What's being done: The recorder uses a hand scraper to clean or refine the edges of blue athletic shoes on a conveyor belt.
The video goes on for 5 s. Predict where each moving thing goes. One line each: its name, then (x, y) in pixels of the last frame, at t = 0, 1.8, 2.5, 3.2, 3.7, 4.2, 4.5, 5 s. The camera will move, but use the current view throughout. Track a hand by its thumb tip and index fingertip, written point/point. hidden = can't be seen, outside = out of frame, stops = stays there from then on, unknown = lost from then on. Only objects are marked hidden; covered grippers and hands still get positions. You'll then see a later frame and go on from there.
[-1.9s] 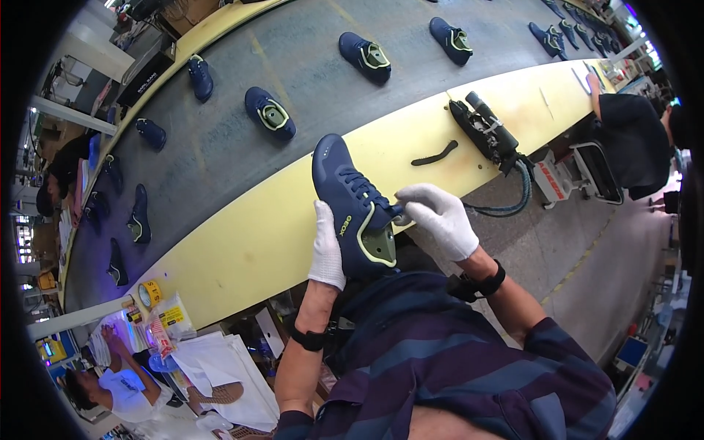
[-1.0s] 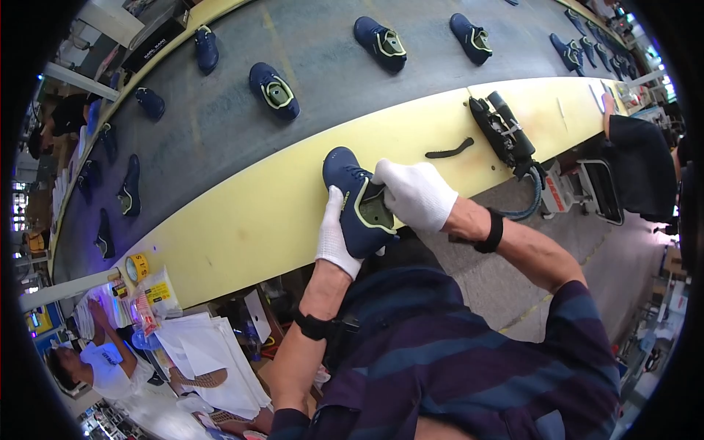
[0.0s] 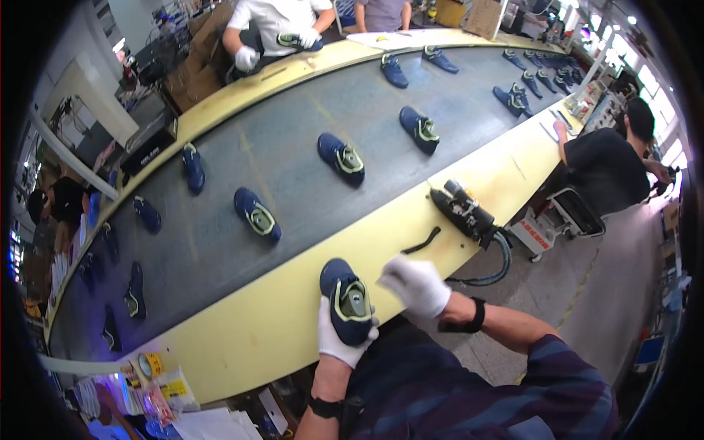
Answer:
navy athletic shoe with lime trim: (347, 300) (184, 268) (184, 276) stops
navy athletic shoe with lime trim: (256, 214) (256, 214) (249, 209) (364, 264) (380, 267) (382, 267) (383, 268) (379, 262)
left hand: (322, 298)/(358, 296) (191, 288)/(196, 278) (277, 220)/(248, 226) (362, 298)/(336, 279) (373, 302)/(350, 286) (371, 300)/(348, 285) (373, 303)/(349, 287) (377, 297)/(350, 280)
right hand: (386, 277)/(392, 269) (449, 203)/(457, 199) (452, 200)/(461, 199) (450, 200)/(459, 200) (448, 200)/(459, 200) (449, 199)/(458, 198) (449, 201)/(460, 200) (450, 194)/(462, 192)

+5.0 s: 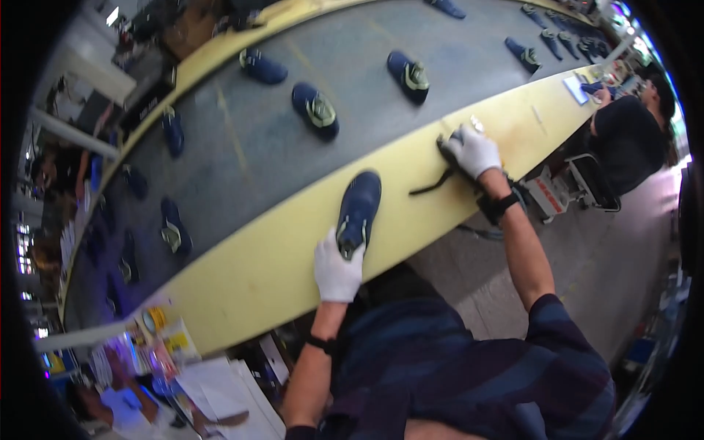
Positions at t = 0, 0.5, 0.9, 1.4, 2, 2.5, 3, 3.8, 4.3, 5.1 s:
navy athletic shoe with lime trim: (357, 211) (358, 219) (359, 208) (361, 209) (363, 215) (365, 219) (364, 224) (372, 219) (402, 224) (396, 219)
black handheld iron-like tool with hose: (466, 163) (476, 170) (476, 170) (476, 170) (476, 170) (473, 164) (431, 212) (411, 222) (440, 231) (444, 242)
left hand: (361, 249)/(333, 230) (360, 254)/(333, 234) (356, 249)/(345, 241) (360, 248)/(345, 231) (365, 248)/(347, 238) (362, 247)/(348, 236) (363, 250)/(357, 246) (368, 261)/(371, 248) (400, 258)/(390, 252) (393, 252)/(387, 245)
right hand: (445, 142)/(460, 142) (404, 182)/(402, 174) (352, 247)/(350, 238) (356, 246)/(356, 240) (367, 255)/(361, 246) (460, 144)/(468, 131) (415, 221)/(426, 208) (390, 225)/(404, 220) (426, 234)/(436, 231) (435, 254)/(444, 244)

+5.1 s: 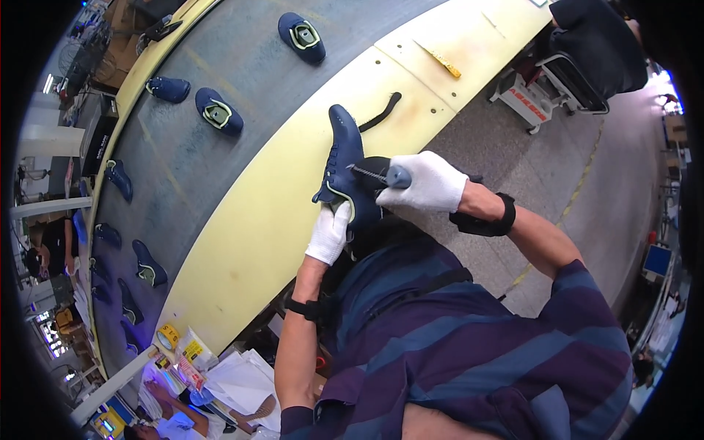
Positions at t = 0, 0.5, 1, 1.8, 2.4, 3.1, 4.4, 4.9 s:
navy athletic shoe with lime trim: (347, 165) (350, 162) (353, 160) (358, 160) (367, 144) (389, 146) (337, 143) (318, 165)
black handheld iron-like tool with hose: (398, 180) (404, 189) (403, 187) (392, 163) (455, 171) (453, 142) (445, 63) (461, 59)
left hand: (345, 204)/(341, 196) (350, 202)/(343, 194) (353, 201)/(347, 198) (357, 210)/(360, 201) (351, 181)/(333, 149) (372, 195)/(369, 156) (354, 185)/(320, 173) (319, 200)/(327, 194)
right hand: (383, 199)/(395, 184) (393, 208)/(406, 193) (390, 208)/(403, 191) (369, 175)/(385, 166) (436, 172)/(446, 167) (433, 145)/(444, 143) (416, 44)/(429, 42) (334, 116)/(330, 106)

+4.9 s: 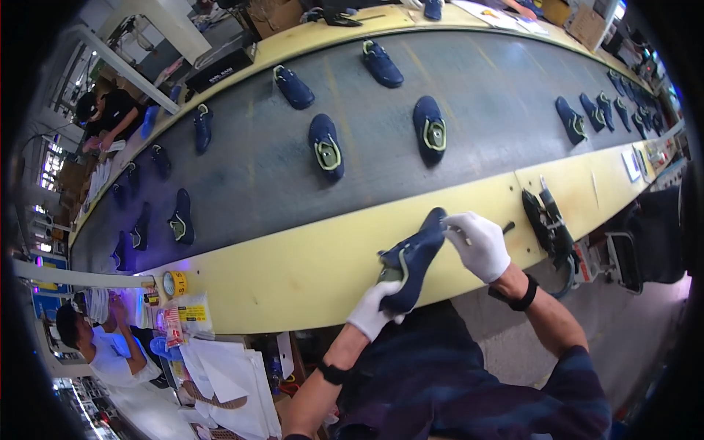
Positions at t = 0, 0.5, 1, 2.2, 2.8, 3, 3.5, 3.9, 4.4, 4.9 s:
navy athletic shoe with lime trim: (412, 260) (257, 178) (260, 188) stops
navy athletic shoe with lime trim: (326, 146) (326, 146) (331, 138) (425, 220) (429, 226) (449, 220) (434, 231) (442, 234) (458, 238) (466, 238)
black handheld iron-like tool with hose: (549, 224) (549, 224) (549, 224) (549, 224) (549, 224) (549, 224) (549, 224) (551, 223) (495, 263) (500, 261)
left hand: (396, 285)/(403, 282) (270, 201)/(248, 197) (346, 160)/(318, 148) (416, 255)/(411, 250) (419, 263)/(413, 250) (435, 264)/(421, 241) (430, 263)/(411, 244) (431, 260)/(422, 254) (446, 264)/(439, 255) (458, 267)/(446, 260)
right hand: (450, 234)/(452, 225) (465, 270)/(465, 255) (459, 268)/(461, 257) (400, 256)/(403, 251) (416, 257)/(421, 258) (440, 260)/(442, 254) (516, 233)/(510, 222) (543, 207)/(551, 202) (479, 264)/(488, 261) (486, 260)/(493, 261)

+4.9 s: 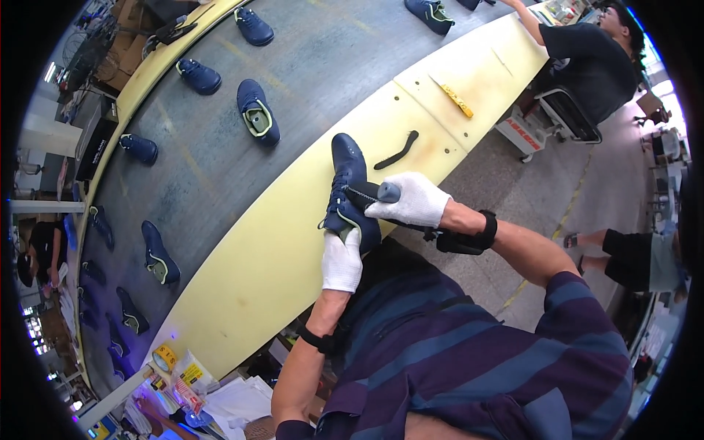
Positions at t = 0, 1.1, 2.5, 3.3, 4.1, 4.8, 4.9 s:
navy athletic shoe with lime trim: (351, 192) (368, 184) (367, 178) (364, 178) (368, 176) (359, 176) (359, 175)
black handheld iron-like tool with hose: (392, 202) (401, 187) (413, 189) (418, 195) (407, 187) (382, 168) (395, 167)
left hand: (354, 229)/(342, 225) (370, 224)/(357, 217) (366, 214)/(357, 209) (364, 214)/(360, 213) (365, 214)/(351, 204) (363, 202)/(350, 206) (367, 201)/(353, 205)
right hand: (371, 213)/(386, 205) (378, 191)/(390, 188) (397, 203)/(408, 195) (401, 201)/(412, 196) (390, 192)/(401, 188) (369, 184)/(378, 176) (377, 185)/(387, 177)

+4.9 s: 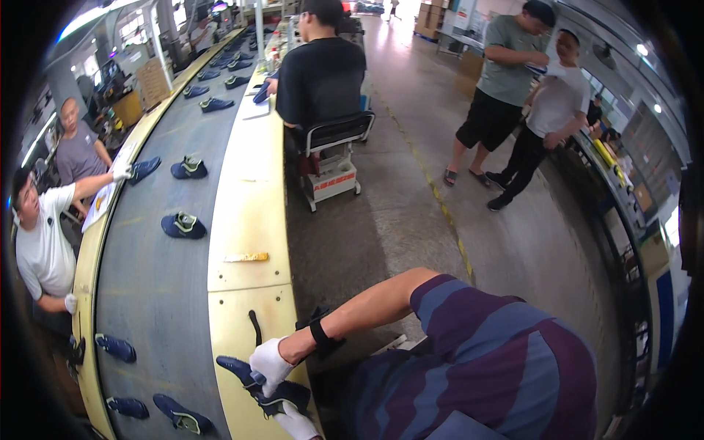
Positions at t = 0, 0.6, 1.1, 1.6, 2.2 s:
navy athletic shoe with lime trim: (264, 387) (254, 392) (268, 373) (266, 372) (260, 362)
black handheld iron-like tool with hose: (271, 367) (260, 372) (302, 324) (278, 363) (266, 358)
left hand: (285, 398)/(286, 403) (284, 403)/(281, 407) (290, 392)/(288, 393) (293, 392)/(290, 392) (295, 388)/(284, 390)
right hand: (272, 395)/(273, 379) (259, 409)/(254, 392) (296, 344)/(300, 331) (287, 383)/(286, 365) (274, 381)/(274, 364)

